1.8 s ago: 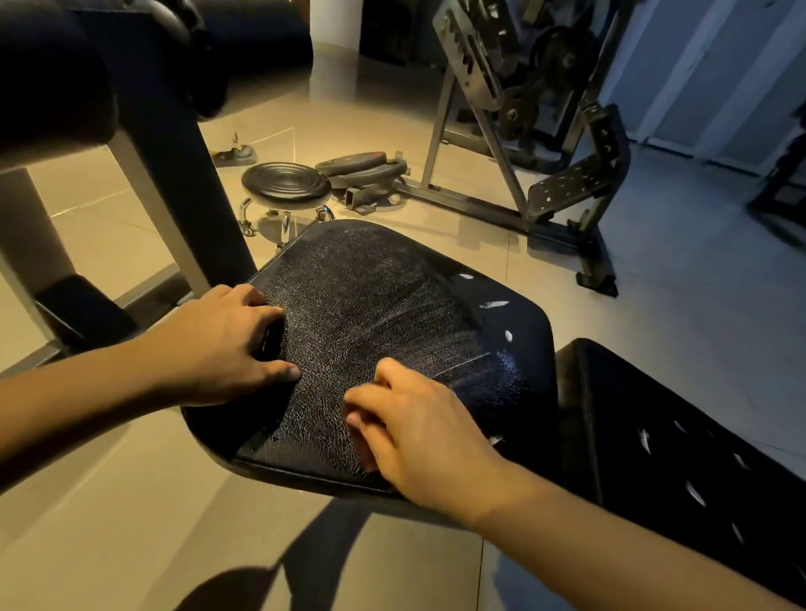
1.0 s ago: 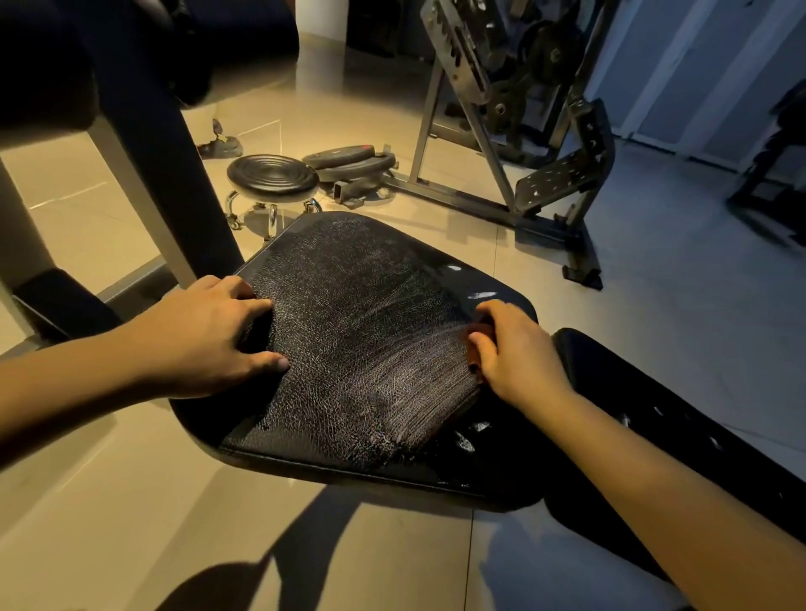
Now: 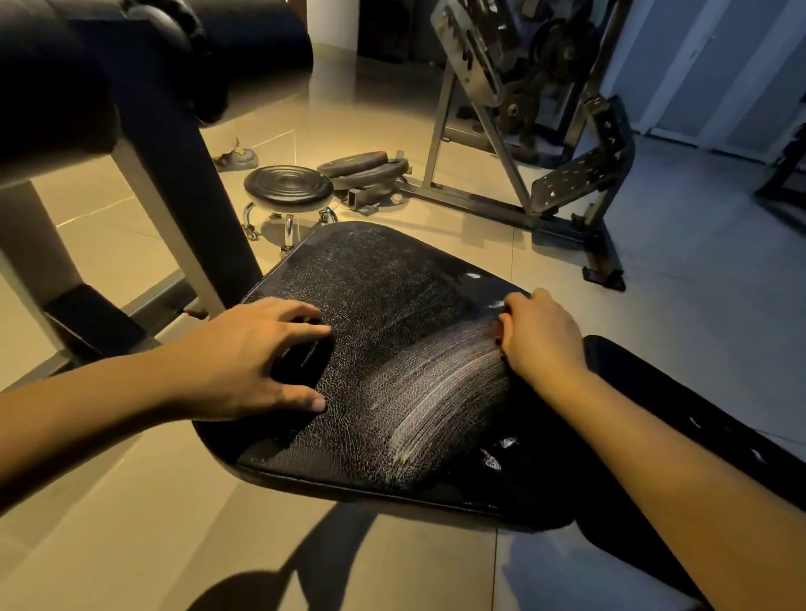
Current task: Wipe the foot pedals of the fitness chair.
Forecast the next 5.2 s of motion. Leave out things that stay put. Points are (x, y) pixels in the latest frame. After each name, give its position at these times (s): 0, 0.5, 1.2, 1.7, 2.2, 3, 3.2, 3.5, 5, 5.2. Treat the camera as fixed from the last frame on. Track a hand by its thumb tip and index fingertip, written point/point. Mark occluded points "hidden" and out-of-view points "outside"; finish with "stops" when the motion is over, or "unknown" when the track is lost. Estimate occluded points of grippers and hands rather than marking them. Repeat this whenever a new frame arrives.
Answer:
small reddish-brown cloth: (500, 331) (499, 339) (364, 476) (376, 508) (426, 484) (413, 443) (466, 407) (406, 446) (443, 463) (526, 409)
right hand: (500, 306)/(506, 298) (496, 310)/(499, 304) (351, 443)/(345, 428) (363, 471)/(366, 455) (417, 452)/(414, 433) (405, 412)/(405, 392) (457, 374)/(455, 354) (400, 416)/(400, 396) (437, 437)/(432, 416) (519, 383)/(520, 364)

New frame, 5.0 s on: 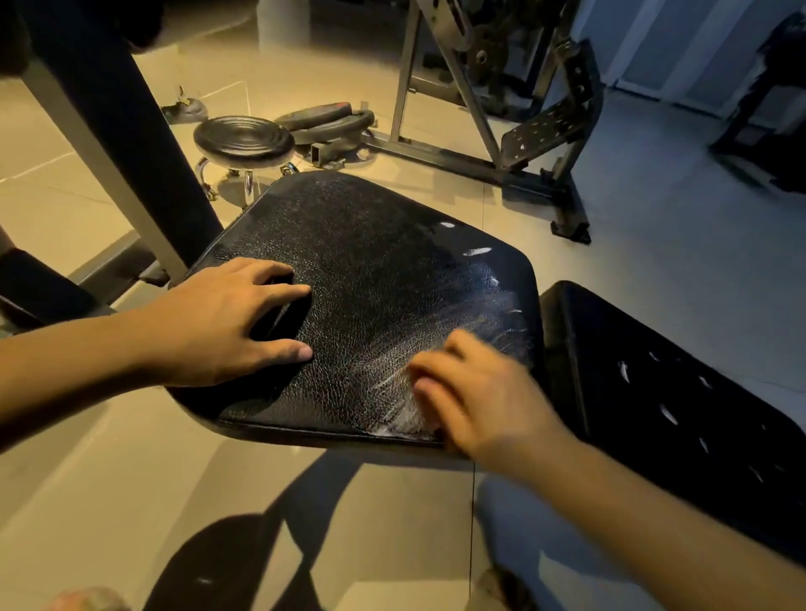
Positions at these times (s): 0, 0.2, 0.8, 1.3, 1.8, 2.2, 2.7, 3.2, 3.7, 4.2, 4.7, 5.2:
small reddish-brown cloth: (426, 406) (503, 352) (440, 372) (499, 333) (511, 324) (510, 292) (502, 275) (512, 289) (503, 281) (452, 268) (417, 287) (414, 283)
left hand: (309, 348)/(315, 285) (308, 350)/(315, 287) (309, 348)/(316, 285) (308, 351)/(318, 287) (311, 349)/(319, 285) (342, 312)/(328, 264) (341, 268)/(319, 241) stops
right hand: (419, 381)/(412, 363) (496, 327)/(497, 310) (432, 347)/(429, 328) (494, 306)/(493, 293) (509, 295)/(513, 284) (513, 267)/(516, 262) (503, 250)/(506, 248) (512, 263)/(515, 255) (506, 261)/(505, 262) (450, 245)/(448, 244) (410, 260)/(405, 260) (407, 259)/(401, 257)

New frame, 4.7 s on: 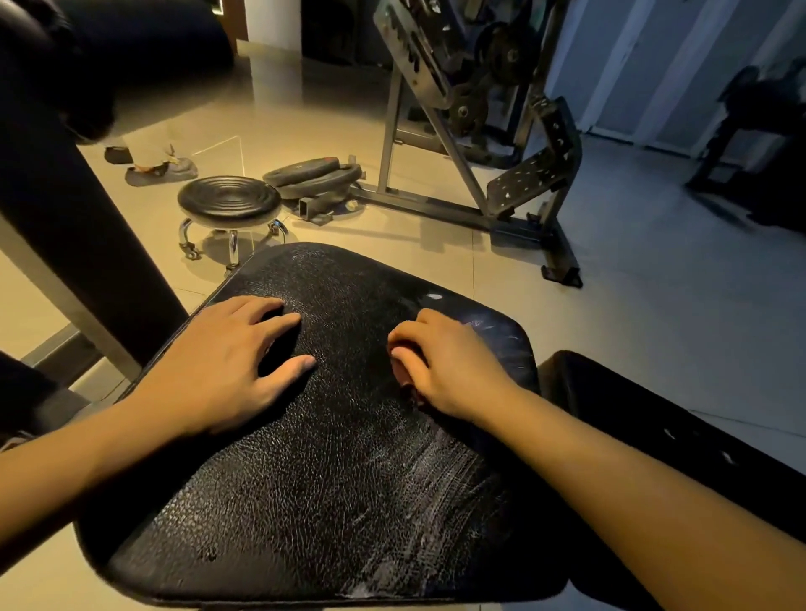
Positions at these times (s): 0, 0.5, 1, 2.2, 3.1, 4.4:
small reddish-brown cloth: (402, 373) (398, 371) (469, 330) (401, 339) (406, 301) (389, 356)
right hand: (392, 345)/(387, 343) (389, 345)/(383, 340) (464, 306)/(458, 311) (393, 314)/(388, 318) (412, 280)/(413, 286) (384, 331)/(383, 322)

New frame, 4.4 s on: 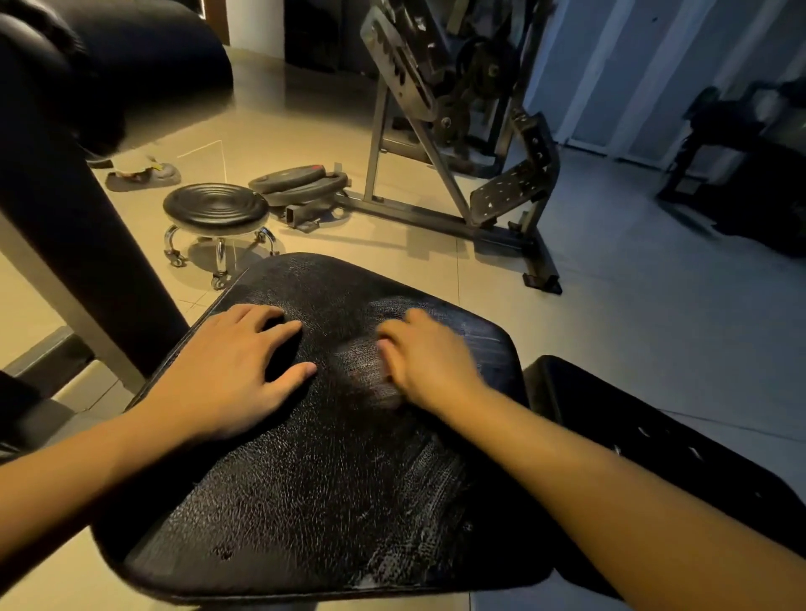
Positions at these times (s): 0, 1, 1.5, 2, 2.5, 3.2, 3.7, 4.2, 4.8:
small reddish-brown cloth: (385, 362) (392, 404) (400, 414) (399, 431) (397, 435) (463, 397) (444, 412) (384, 422) (418, 356)
right hand: (381, 337)/(379, 329) (380, 374)/(377, 364) (390, 382)/(384, 366) (388, 397)/(382, 377) (386, 405)/(377, 389) (452, 369)/(450, 354) (430, 382)/(425, 365) (374, 392)/(365, 378) (411, 333)/(405, 330)

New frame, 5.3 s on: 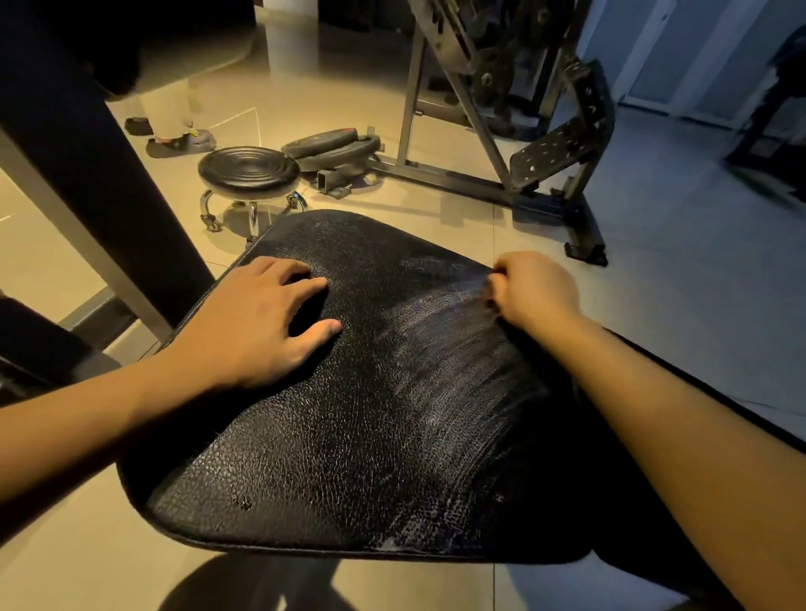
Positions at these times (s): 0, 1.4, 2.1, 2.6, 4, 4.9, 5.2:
small reddish-brown cloth: (491, 295) (506, 312) (427, 357) (420, 362) (460, 287) (427, 459) (504, 441)
right hand: (495, 274)/(492, 278) (506, 285)/(504, 283) (412, 328)/(403, 320) (404, 325)/(394, 319) (449, 268)/(449, 269) (414, 426)/(418, 417) (496, 406)/(503, 400)

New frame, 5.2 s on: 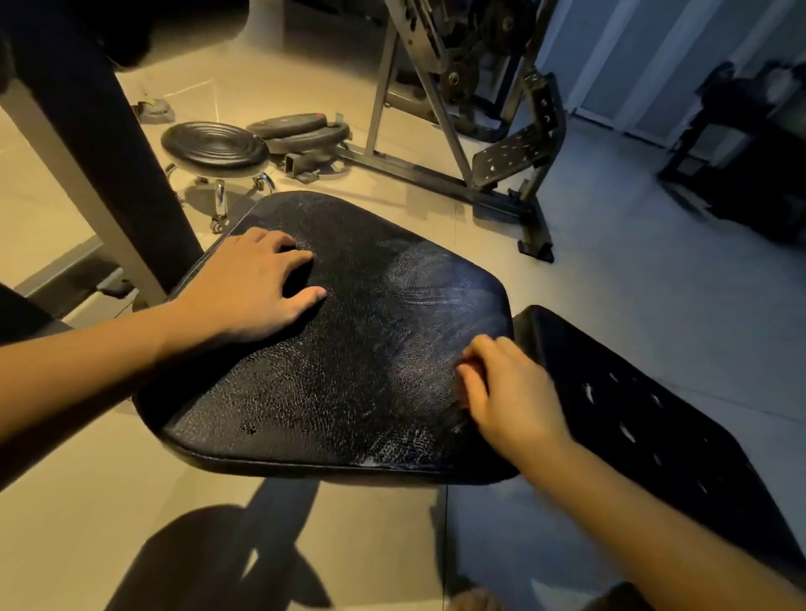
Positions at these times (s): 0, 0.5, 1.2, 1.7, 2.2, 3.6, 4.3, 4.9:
small reddish-brown cloth: (465, 388) (435, 432) (418, 421) (405, 413) (469, 377) (468, 398) (353, 395) (431, 312)
right hand: (460, 360)/(465, 356) (430, 402)/(434, 394) (434, 374)/(443, 363) (403, 388)/(411, 376) (484, 355)/(500, 334) (468, 438)/(469, 423) (374, 438)/(366, 420) (437, 330)/(438, 312)

